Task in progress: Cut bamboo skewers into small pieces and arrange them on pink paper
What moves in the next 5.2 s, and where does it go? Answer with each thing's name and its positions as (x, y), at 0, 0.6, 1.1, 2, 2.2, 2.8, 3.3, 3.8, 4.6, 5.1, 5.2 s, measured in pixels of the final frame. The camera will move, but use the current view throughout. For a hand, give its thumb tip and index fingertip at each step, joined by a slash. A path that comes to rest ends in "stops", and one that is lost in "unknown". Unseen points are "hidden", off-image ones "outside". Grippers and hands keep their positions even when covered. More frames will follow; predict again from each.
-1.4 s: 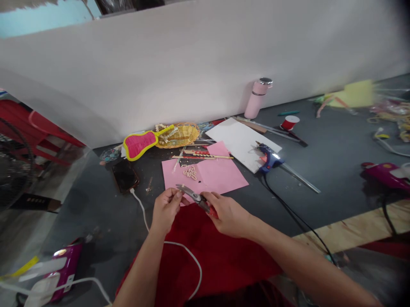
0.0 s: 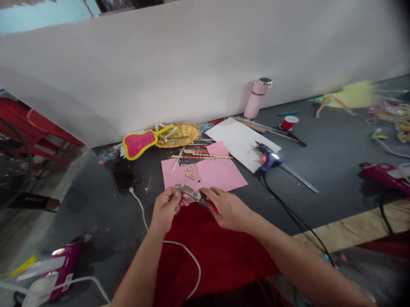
red-handled pruning shears: (201, 198) (202, 200) (202, 198) (207, 188) (207, 186) (210, 185) (213, 172) (248, 171) (246, 177) stops
short bamboo skewer piece: (177, 190) (178, 190) (179, 189) (179, 187) (180, 187) (184, 189) (187, 192) (182, 189) (177, 190) (189, 194) (190, 195)
left hand: (182, 191)/(184, 196) (183, 191)/(185, 195) (182, 191)/(184, 196) (182, 188)/(183, 194) (182, 189)/(182, 195) (187, 192)/(186, 198) (189, 193)/(188, 199) (185, 192)/(185, 195) (179, 190)/(181, 193) (189, 196)/(190, 199) (190, 197)/(190, 199)
right hand: (214, 209)/(199, 193) (214, 211)/(201, 197) (211, 210)/(201, 194) (210, 200)/(203, 187) (210, 198)/(207, 197) (210, 191)/(211, 192) (215, 182)/(213, 182) (247, 172)/(242, 158) (202, 183)/(196, 177) (192, 193)/(191, 194) (192, 193)/(191, 194)

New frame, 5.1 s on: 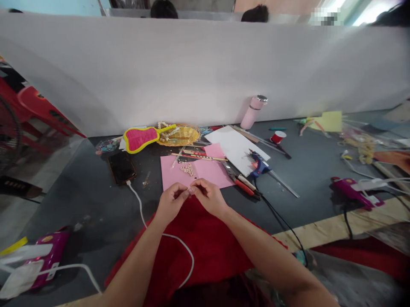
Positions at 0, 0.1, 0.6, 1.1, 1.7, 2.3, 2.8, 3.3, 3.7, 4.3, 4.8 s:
short bamboo skewer piece: (189, 189) (190, 190) (190, 191) (191, 191) (184, 190) (178, 186) (175, 184) (176, 183) (183, 189) (183, 187) (178, 183)
left hand: (189, 191)/(189, 194) (190, 192)/(189, 194) (187, 192)/(189, 194) (186, 193)/(189, 195) (183, 192)/(186, 192) (179, 188)/(179, 188) (176, 186)/(176, 186) (177, 185)/(176, 186) (182, 190)/(183, 191) (182, 190)/(183, 190) (180, 185)/(180, 186)
right hand: (192, 188)/(190, 189) (192, 188)/(191, 190) (193, 189)/(193, 194) (193, 190)/(194, 195) (198, 182)/(199, 189) (197, 197)/(201, 195) (190, 228)/(191, 226) (195, 199)/(193, 194) (194, 198)/(195, 194) (243, 182)/(244, 180) (239, 179)/(241, 181)

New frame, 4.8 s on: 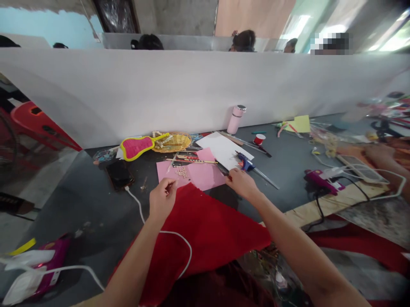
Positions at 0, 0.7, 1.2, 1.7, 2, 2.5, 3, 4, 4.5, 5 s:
red-handled pruning shears: (229, 175) (190, 180) (206, 174) (204, 169) (210, 176) stops
short bamboo skewer piece: (174, 182) (171, 181) (184, 186) stops
left hand: (176, 184)/(176, 185) (172, 182)/(173, 183) (183, 189)/(185, 187) (185, 192)/(187, 192) (183, 191)/(185, 190) (183, 190)/(185, 189) (183, 190)/(185, 190) (185, 190)/(187, 189) (185, 191)/(187, 194) (184, 190)/(186, 192)
right hand: (228, 177)/(230, 179) (192, 194)/(189, 185) (207, 182)/(206, 180) (201, 177)/(201, 174) (185, 176)/(184, 176) (188, 173)/(187, 174) (184, 173)/(184, 174) (191, 189)/(188, 184) (189, 190)/(187, 191) (190, 189)/(185, 190)

